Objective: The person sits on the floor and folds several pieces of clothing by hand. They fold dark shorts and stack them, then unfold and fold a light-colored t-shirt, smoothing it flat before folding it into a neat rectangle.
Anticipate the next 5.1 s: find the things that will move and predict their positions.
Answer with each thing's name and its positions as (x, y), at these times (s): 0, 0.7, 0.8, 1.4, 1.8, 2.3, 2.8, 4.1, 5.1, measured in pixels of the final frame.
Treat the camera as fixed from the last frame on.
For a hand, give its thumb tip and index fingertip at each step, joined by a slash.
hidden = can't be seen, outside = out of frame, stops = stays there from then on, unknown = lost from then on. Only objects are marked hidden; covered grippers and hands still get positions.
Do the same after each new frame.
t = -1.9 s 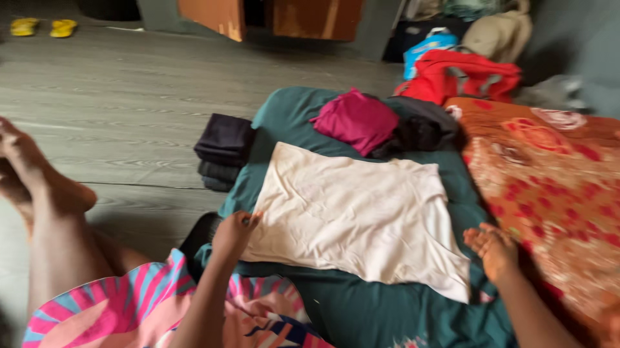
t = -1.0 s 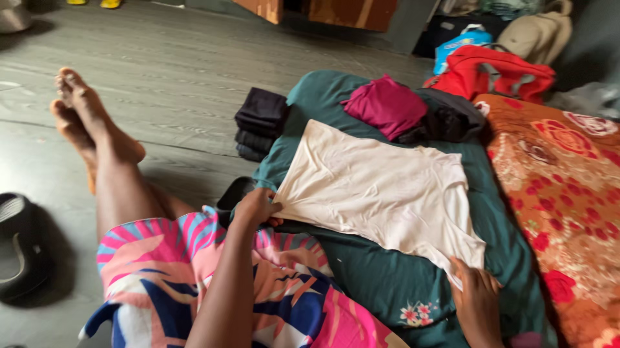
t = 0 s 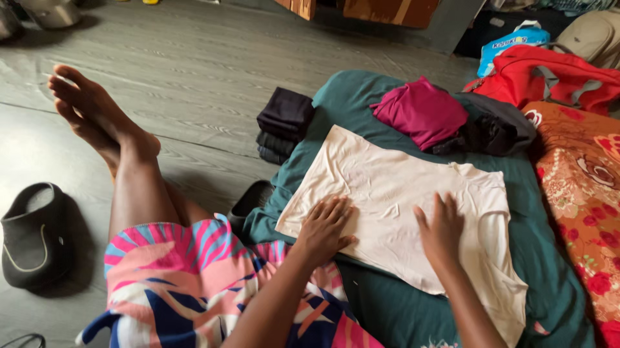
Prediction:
light cream t-shirt: (402, 211) (413, 215) (412, 215) (411, 221) (391, 216) (401, 228) (397, 224) (399, 218) (408, 220)
left hand: (356, 239)/(350, 205) (335, 235)/(303, 192) (335, 235)/(303, 191) (327, 223)/(311, 187) (408, 234)/(411, 202) (347, 197)/(343, 174) (389, 225)/(393, 203) (367, 188)/(372, 170) (337, 238)/(342, 204)
right hand: (415, 210)/(437, 194) (335, 219)/(332, 192) (384, 217)/(385, 192) (488, 230)/(493, 217) (476, 230)/(477, 220) (482, 234)/(483, 225) (483, 236)/(482, 226) (479, 249)/(481, 233) (485, 236)/(483, 228)

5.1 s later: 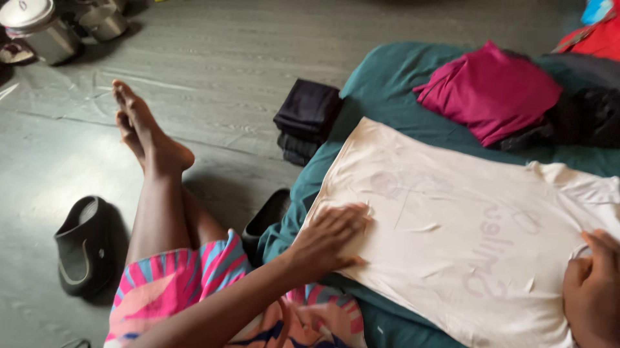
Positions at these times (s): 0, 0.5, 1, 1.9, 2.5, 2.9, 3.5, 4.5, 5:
light cream t-shirt: (463, 237) (437, 228) (441, 231) (453, 238) (453, 234) (432, 237) (441, 241) (442, 228) (447, 228)
left hand: (361, 262)/(367, 219) (310, 208)/(302, 208) (304, 214)/(295, 213) (302, 245)/(287, 240) (317, 213)/(315, 190) (471, 292)/(498, 243) (373, 204)/(374, 170) (344, 198)/(336, 165) (342, 199)/(334, 166)

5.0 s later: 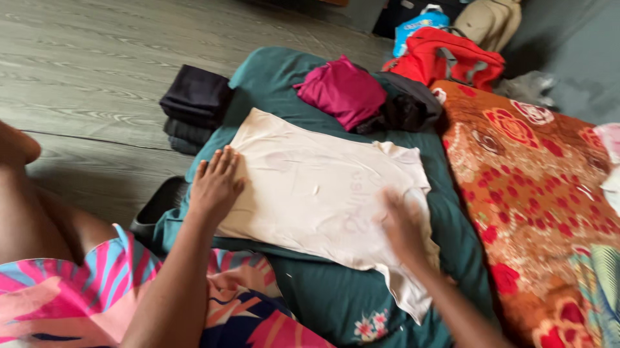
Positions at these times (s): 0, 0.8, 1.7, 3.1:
left hand: (243, 180)/(235, 151) (238, 190)/(226, 164) (236, 202)/(224, 175) (238, 204)/(226, 179)
right hand: (379, 219)/(385, 197) (299, 288)/(310, 249) (284, 224)/(300, 198) (297, 271)/(311, 230)

